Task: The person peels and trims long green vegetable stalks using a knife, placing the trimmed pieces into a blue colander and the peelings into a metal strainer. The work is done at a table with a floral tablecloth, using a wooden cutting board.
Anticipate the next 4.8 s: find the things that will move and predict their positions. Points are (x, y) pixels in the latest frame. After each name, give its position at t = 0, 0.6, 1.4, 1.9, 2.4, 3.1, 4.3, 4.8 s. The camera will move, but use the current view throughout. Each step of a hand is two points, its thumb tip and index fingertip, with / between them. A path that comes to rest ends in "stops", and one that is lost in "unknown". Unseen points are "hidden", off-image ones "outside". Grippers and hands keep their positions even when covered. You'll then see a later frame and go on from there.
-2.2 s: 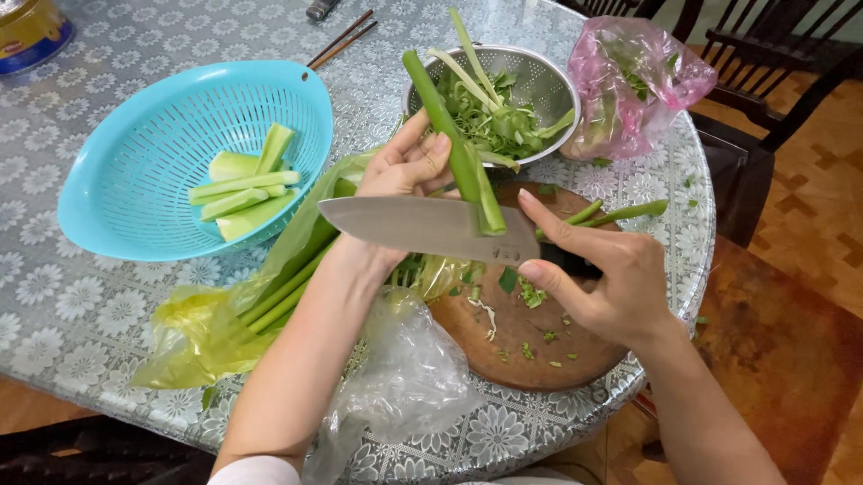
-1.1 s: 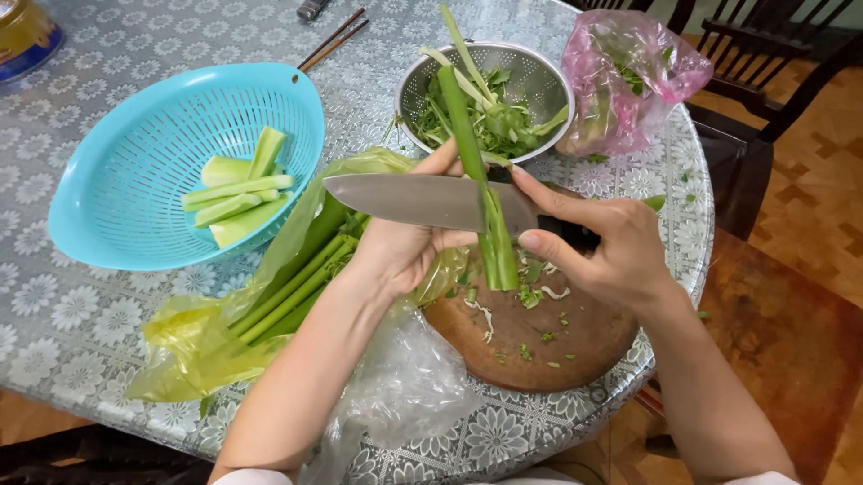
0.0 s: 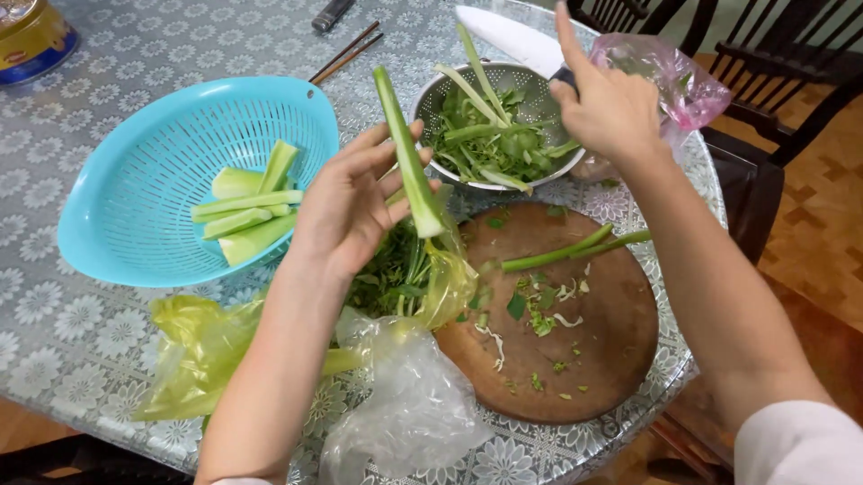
kitchen knife with black handle: (542, 55) (451, 214) outside (461, 175) (456, 189) (568, 28) hidden outside
thick green vegetable stalk: (407, 155) (470, 120) (433, 127) (434, 108) (449, 98) (429, 115) (450, 99) (420, 117)
left hand: (396, 148)/(403, 121) (482, 112)/(470, 80) (436, 142)/(440, 117) (439, 123)/(435, 107) (447, 107)/(447, 91) (425, 128)/(419, 96) (454, 127)/(443, 81) (420, 136)/(419, 105)
right hand: (561, 76)/(560, 23) (506, 243)/(507, 176) outside (514, 181)/(512, 96) (513, 192)/(488, 172) (581, 27)/(595, 82) (530, 132)/(511, 154) outside/(611, 46)

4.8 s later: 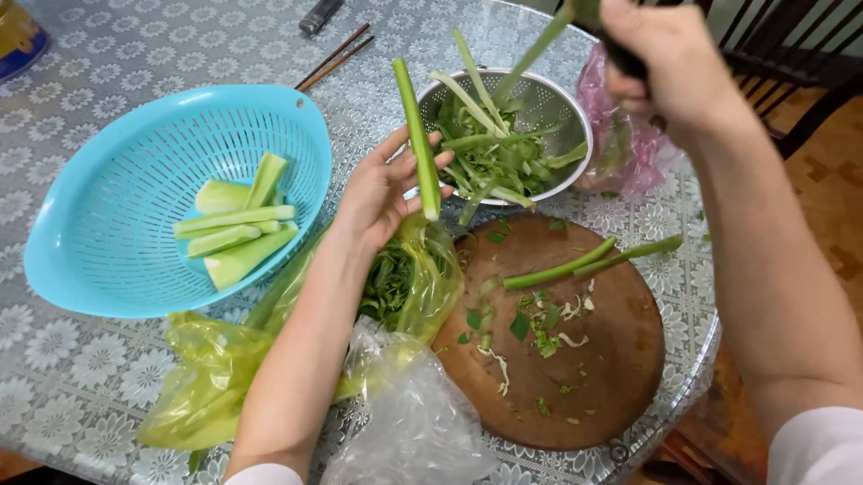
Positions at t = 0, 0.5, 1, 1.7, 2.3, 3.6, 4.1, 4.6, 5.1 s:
kitchen knife with black handle: (593, 16) (427, 222) (435, 203) (697, 18) (570, 78) (443, 227) (461, 191) (664, 46) (455, 222)
thick green vegetable stalk: (418, 139) (430, 121) (445, 109) (437, 156) (446, 121) (448, 110) (459, 108) (434, 139) (428, 120)
left hand: (418, 158)/(417, 125) (435, 137)/(428, 106) (445, 143)/(438, 112) (437, 192)/(438, 161) (467, 176)/(444, 152) (460, 137)/(458, 117) (462, 150)/(462, 124) (441, 179)/(446, 148) (443, 166)/(421, 111)
right hand: (600, 0)/(619, 74) (478, 241)/(463, 180) (491, 225)/(475, 178) outside/(693, 4) (561, 108)/(553, 109) (496, 255)/(490, 190) (524, 213)/(495, 196) (649, 6)/(643, 33) (503, 235)/(501, 167)

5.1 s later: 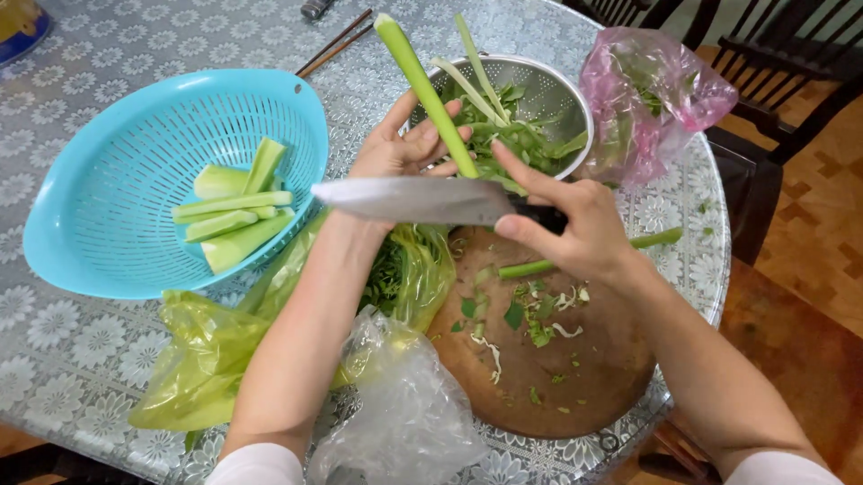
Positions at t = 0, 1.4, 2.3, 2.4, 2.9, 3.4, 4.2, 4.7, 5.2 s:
kitchen knife with black handle: (452, 202) outside (491, 118) (582, 71) (470, 101) (458, 128) (507, 36) (448, 135) (492, 49)
thick green vegetable stalk: (426, 97) (435, 126) (451, 110) (447, 104) (464, 128) (474, 151) (488, 189) (464, 185) (463, 189)
left hand: (441, 145)/(419, 88) (433, 176)/(428, 116) (451, 143)/(440, 84) (454, 151)/(439, 84) (468, 172)/(454, 104) (478, 186)/(458, 105) (482, 228)/(474, 141) (459, 222)/(448, 147) (455, 229)/(447, 146)
right hand: (501, 215)/(499, 145) outside (533, 148)/(536, 97) (585, 95)/(571, 113) (520, 138)/(520, 76) (508, 150)/(497, 101) (530, 63)/(528, 18) (505, 168)/(488, 121) (534, 75)/(522, 51)

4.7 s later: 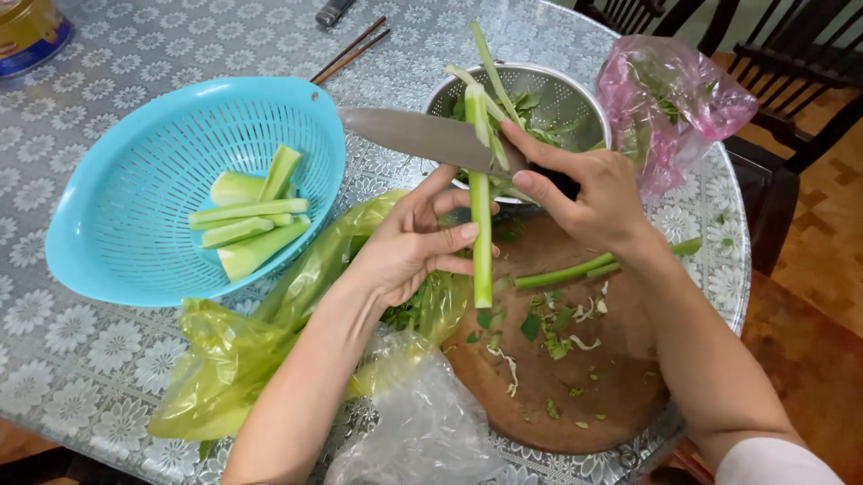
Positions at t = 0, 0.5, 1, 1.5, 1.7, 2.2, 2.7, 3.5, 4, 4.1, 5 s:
kitchen knife with black handle: (465, 145) (509, 58) (544, 89) (558, 107) (567, 146) (459, 337) (474, 300) (565, 94) (553, 104) (552, 89) (592, 138)
thick green vegetable stalk: (480, 195) (479, 201) (442, 158) (441, 163) (453, 175) (467, 192) (488, 186) (449, 175) (252, 159) (252, 183) (300, 236)
thin curved green stalk: (572, 272) (572, 272) (572, 272) (572, 272) (572, 272) (572, 272) (572, 272) (572, 272) (572, 272) (572, 272) (568, 220)
left hand: (476, 233)/(464, 156) (472, 239)/(464, 156) (448, 194)/(441, 123) (446, 191)/(439, 132) (450, 196)/(437, 132) (470, 188)/(467, 130) (484, 210)/(492, 150) (453, 188)/(454, 158) (262, 183)/(242, 163) (257, 205)/(238, 186) (481, 206)/(484, 212)
right hand: (522, 178)/(505, 132) (551, 85)/(539, 60) (562, 95)/(551, 131) (583, 132)/(568, 105) (592, 201)/(582, 249) (528, 355)/(521, 270) (564, 319)/(521, 274) (583, 113)/(576, 135) (555, 163)/(573, 175) (549, 161)/(570, 167) (570, 235)/(610, 240)

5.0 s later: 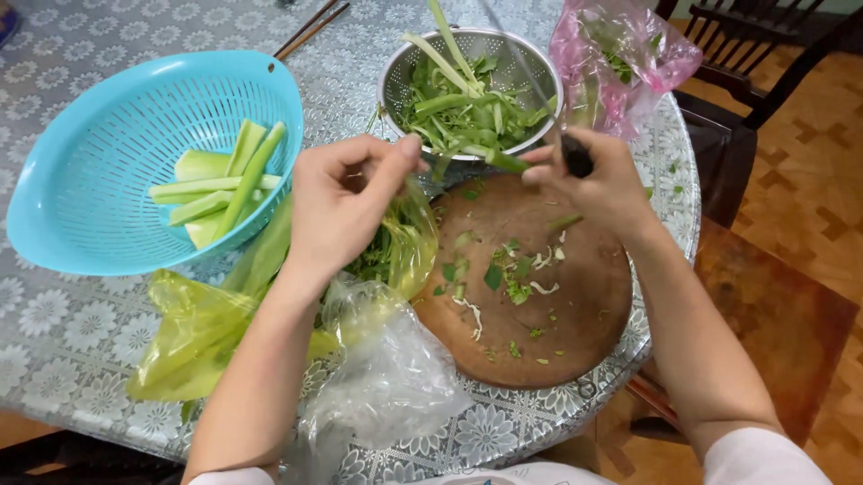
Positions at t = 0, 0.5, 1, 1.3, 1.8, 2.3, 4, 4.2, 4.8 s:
kitchen knife with black handle: (537, 84) (505, 60) (428, 180) (413, 193) (446, 92) outside hidden outside (414, 170)
thin curved green stalk: (519, 166) (477, 151) (437, 94) (437, 90) (428, 96) (378, 158) (413, 101) (406, 106) (407, 77)
left hand: (423, 147)/(428, 154) (454, 155)/(469, 142) (437, 128)/(446, 108) (435, 125)/(442, 101) (426, 154)/(438, 124) (373, 208)/(382, 171) (417, 167)/(417, 131) (413, 169)/(420, 142) (414, 126)/(424, 109)
right hand: (524, 183)/(562, 184) (492, 159)/(561, 40) (499, 209)/(501, 119) (469, 223)/(464, 158) (513, 135)/(489, 85) outside/(593, 18) unknown

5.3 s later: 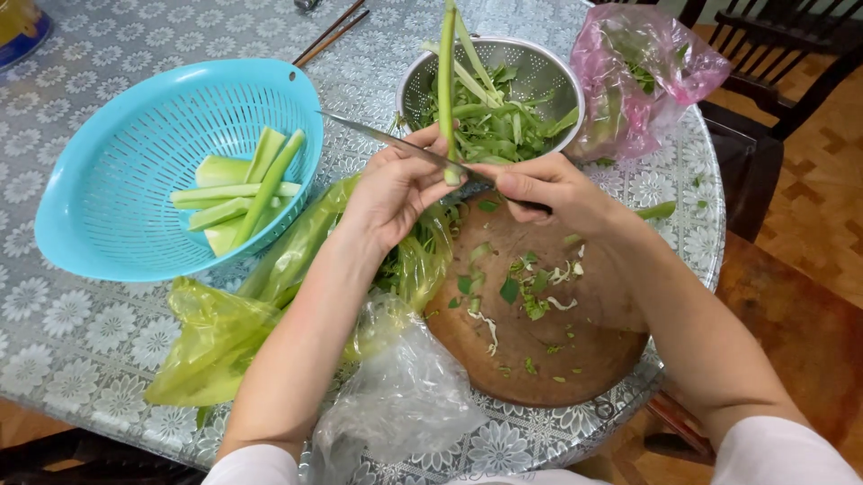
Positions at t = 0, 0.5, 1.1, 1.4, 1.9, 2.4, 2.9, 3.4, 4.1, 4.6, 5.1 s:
kitchen knife with black handle: (434, 158) (643, 9) (437, 179) (436, 181) (501, 64) (586, 6) (436, 165) (429, 160) (527, 37) (503, 60) (483, 67)
thin curved green stalk: (446, 92) (453, 155) (421, 102) (435, 101) (448, 116) (449, 157) (437, 108) (441, 99) (413, 158) (453, 140) (455, 131)
left hand: (441, 149)/(450, 133) (440, 209)/(454, 184) (426, 148)/(431, 129) (443, 139)/(446, 117) (449, 168)/(452, 140) (442, 206)/(457, 168) (438, 128)/(439, 102) (442, 133)/(445, 105) (387, 217)/(413, 169) (414, 194)/(441, 154) (425, 187)/(443, 134)
right hand: (496, 176)/(466, 176) outside (488, 203)/(472, 136) (491, 205)/(471, 156) (530, 82)/(547, 136) outside/(575, 20) (490, 175)/(471, 115) (488, 175)/(463, 150) (542, 48)/(552, 32) (533, 89)/(566, 135) (533, 102)/(503, 57)

